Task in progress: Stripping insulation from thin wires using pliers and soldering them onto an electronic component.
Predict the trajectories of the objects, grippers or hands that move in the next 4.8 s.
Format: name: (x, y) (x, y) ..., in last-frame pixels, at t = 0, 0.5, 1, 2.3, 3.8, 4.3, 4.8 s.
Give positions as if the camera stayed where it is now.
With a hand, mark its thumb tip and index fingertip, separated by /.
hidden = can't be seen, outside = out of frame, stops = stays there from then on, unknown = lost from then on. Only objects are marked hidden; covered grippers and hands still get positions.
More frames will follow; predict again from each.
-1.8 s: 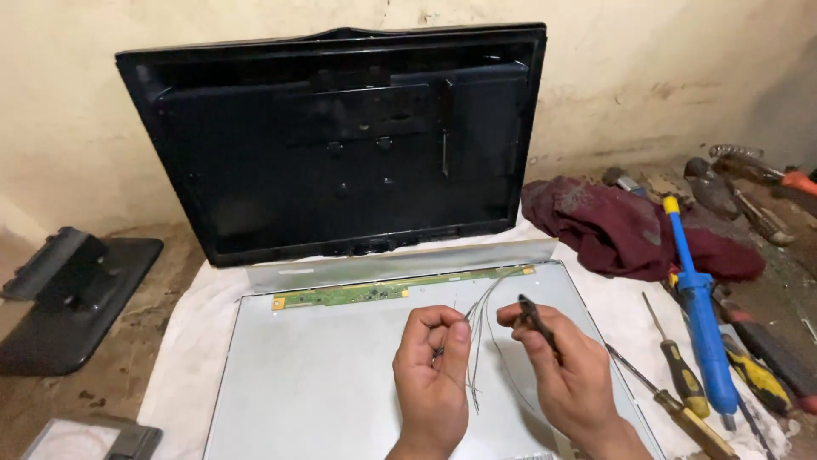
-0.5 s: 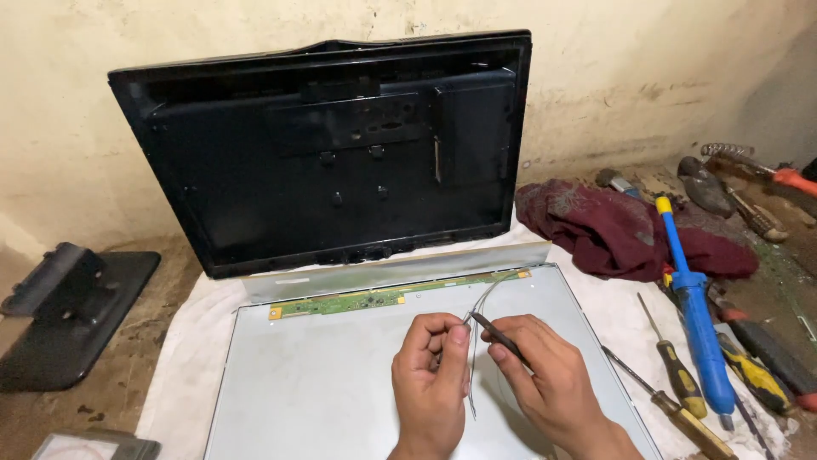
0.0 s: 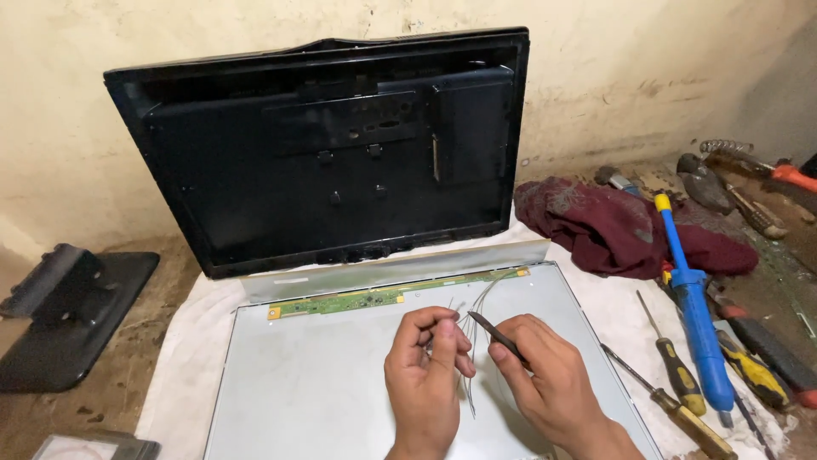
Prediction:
yellow-handled cutting pliers: (502, 339) (503, 336) (552, 297) (506, 338) stops
left hand: (446, 324)/(454, 322) (450, 325)/(458, 329) (451, 323)/(459, 329) (454, 321)/(465, 326) (464, 325)/(468, 323) stops
right hand: (497, 346)/(504, 354) (500, 343)/(505, 350) (552, 303)/(529, 314) (498, 344)/(491, 340) (498, 346)/(498, 350) stops

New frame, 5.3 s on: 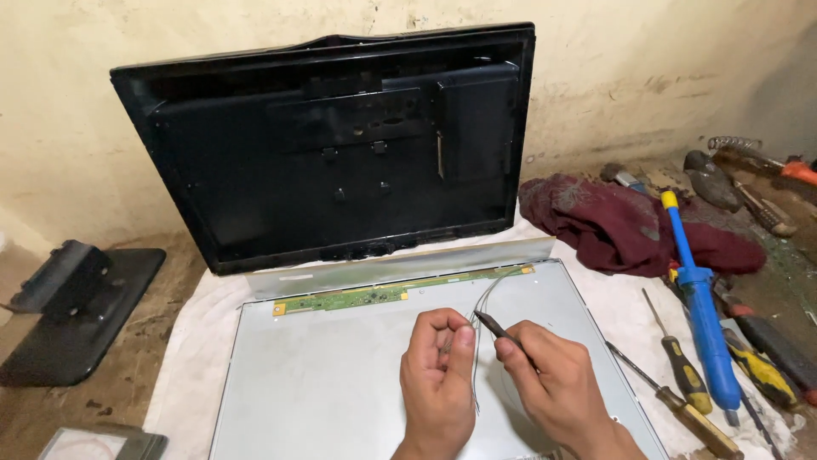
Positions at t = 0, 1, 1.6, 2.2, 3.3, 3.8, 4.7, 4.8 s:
bunch of short thin gray wires: (451, 339) (451, 349) (455, 347) (465, 349) (443, 317) (438, 312) (455, 311) (458, 312)
yellow-handled cutting pliers: (502, 333) (510, 341) (510, 344) (600, 282) (546, 314) (601, 278) (577, 301) (620, 273)
left hand: (466, 330)/(469, 334) (467, 340)/(467, 341) (469, 341)/(471, 340) (475, 354)/(477, 351) (465, 343)/(454, 302) (453, 322)/(439, 287) (472, 328)/(464, 308) (469, 324)/(469, 310)
right hand: (507, 346)/(510, 357) (506, 352)/(493, 337) (504, 353)/(507, 360) (618, 279)/(573, 305) (546, 318)/(526, 326) (611, 283)/(574, 279) (590, 294)/(557, 315) (633, 274)/(602, 280)

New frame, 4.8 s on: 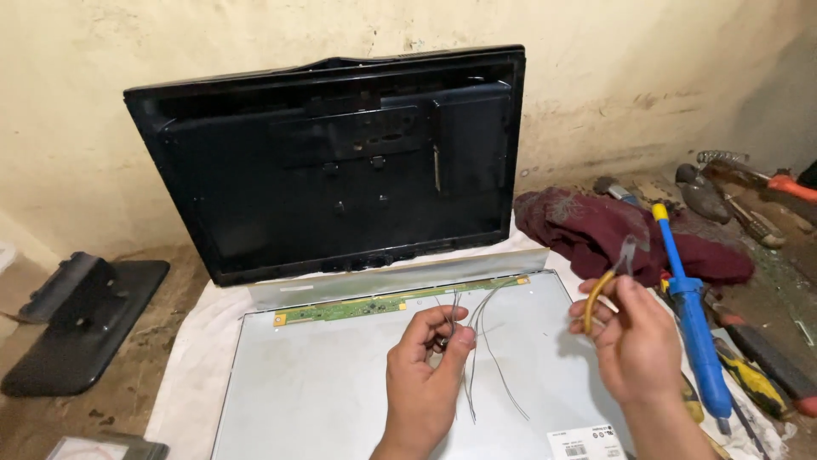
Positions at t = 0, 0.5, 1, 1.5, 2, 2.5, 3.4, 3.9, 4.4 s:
bunch of short thin gray wires: (453, 319) (450, 329) outside outside (444, 442) (451, 294) (372, 294) (448, 309) (449, 317)
yellow-handled cutting pliers: (610, 281) (614, 303) (617, 322) stops
maroon cloth: (613, 238) (613, 238) (613, 238) (613, 238) (613, 238) (608, 232) (712, 155) (461, 273) (461, 273)
black plastic monitor casing: (338, 167) (338, 167) (338, 167) (338, 167) (338, 167) (338, 167) (338, 167) (338, 162) (357, 52)
left hand: (464, 331)/(464, 318) (465, 329)/(462, 314) outside outside (440, 459)/(434, 439) (454, 307)/(454, 301) (382, 301)/(383, 293) (439, 327)/(435, 334) (438, 331)/(434, 336)
right hand: (622, 282)/(593, 288) (614, 277)/(610, 296) outside outside outside (576, 241)/(593, 208) (794, 30)/(806, 9) (505, 112)/(501, 137) outside

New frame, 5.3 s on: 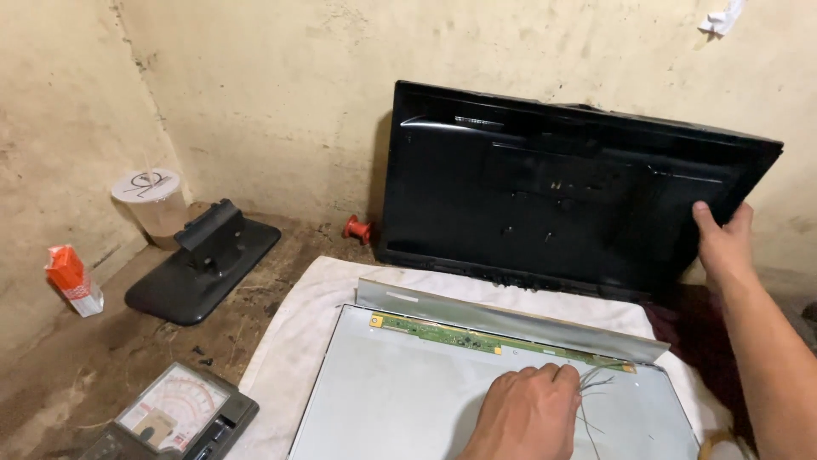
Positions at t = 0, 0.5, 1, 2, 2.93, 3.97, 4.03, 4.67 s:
bunch of short thin gray wires: (585, 383) (558, 382) (540, 363) (501, 325) (582, 381) (510, 330) (506, 327) (537, 407)
black plastic monitor casing: (562, 194) (536, 198) stops
red and yellow solder spool: (357, 230) (357, 230) (316, 221) (552, 412) stops
left hand: (570, 398)/(563, 398) (542, 400)/(544, 389) (552, 363)/(556, 372) (497, 339)/(495, 344) (583, 391)/(577, 385) unknown
right hand: (704, 203)/(727, 197) (427, 228)/(411, 220) (325, 227)/(317, 213) (555, 431)/(532, 387) (629, 371)/(621, 373) outside outside outside

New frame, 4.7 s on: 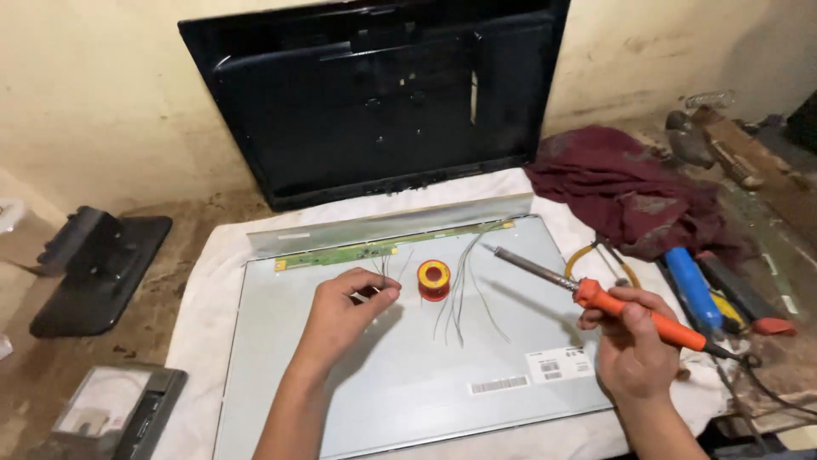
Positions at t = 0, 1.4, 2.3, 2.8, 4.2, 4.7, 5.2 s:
bunch of short thin gray wires: (387, 279) (395, 311) (394, 308) (394, 308) (394, 306) (391, 302) (375, 291)
orange-handled soldering iron: (600, 299) (533, 327) (530, 329) (526, 329) (521, 326) (543, 332) outside
left hand: (396, 294)/(399, 291) (385, 330)/(390, 336) (384, 328)/(389, 334) (388, 326)/(389, 334) (389, 325)/(390, 333) (385, 323)/(386, 329) (385, 313)/(383, 306)
right hand: (637, 307)/(622, 290) (555, 332)/(551, 317) (550, 335)/(544, 320) (546, 333)/(542, 320) (539, 329)/(533, 320) (573, 342)/(564, 322) outside

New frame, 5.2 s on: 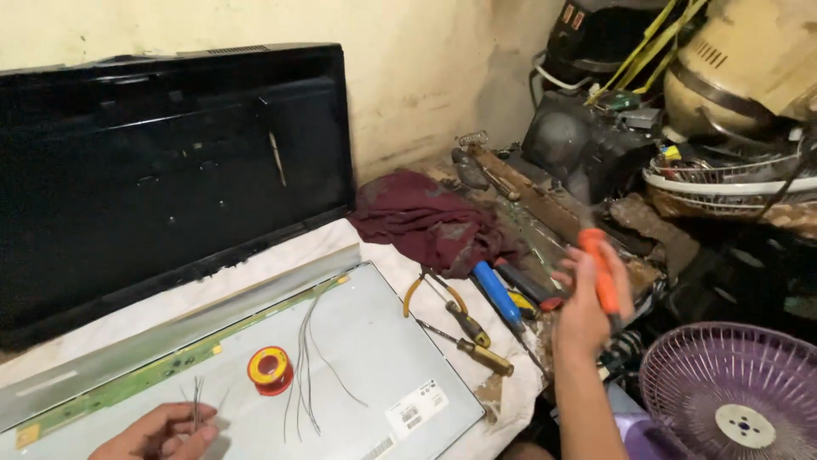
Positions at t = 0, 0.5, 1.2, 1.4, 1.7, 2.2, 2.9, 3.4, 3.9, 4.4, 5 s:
bunch of short thin gray wires: (199, 409) (194, 408) (200, 412) (201, 410) (200, 410) (201, 408) (159, 406) (252, 421) (233, 434) (238, 420) (203, 414)
orange-handled soldering iron: (595, 252) (425, 364) (349, 424) (346, 426) (344, 423) (340, 424) (564, 309) (364, 342) (357, 359) (378, 386) (265, 342)
left hand: (218, 433)/(215, 424) (203, 435)/(210, 433) (194, 434)/(208, 447) (201, 429)/(208, 447) (204, 425)/(202, 453) (208, 423)/(201, 454) (172, 420)/(176, 434) (259, 433)/(259, 427) (224, 440)/(230, 442) (222, 428)/(233, 435) (184, 431)/(192, 415)
right hand: (592, 269)/(604, 255) (456, 383)/(439, 352) (369, 434)/(354, 419) (367, 433)/(351, 420) (366, 436)/(350, 421) (360, 437)/(344, 422) (538, 334)/(534, 326) (371, 385)/(372, 355) (380, 396)/(368, 366) (410, 407)/(394, 375) (265, 402)/(257, 356)

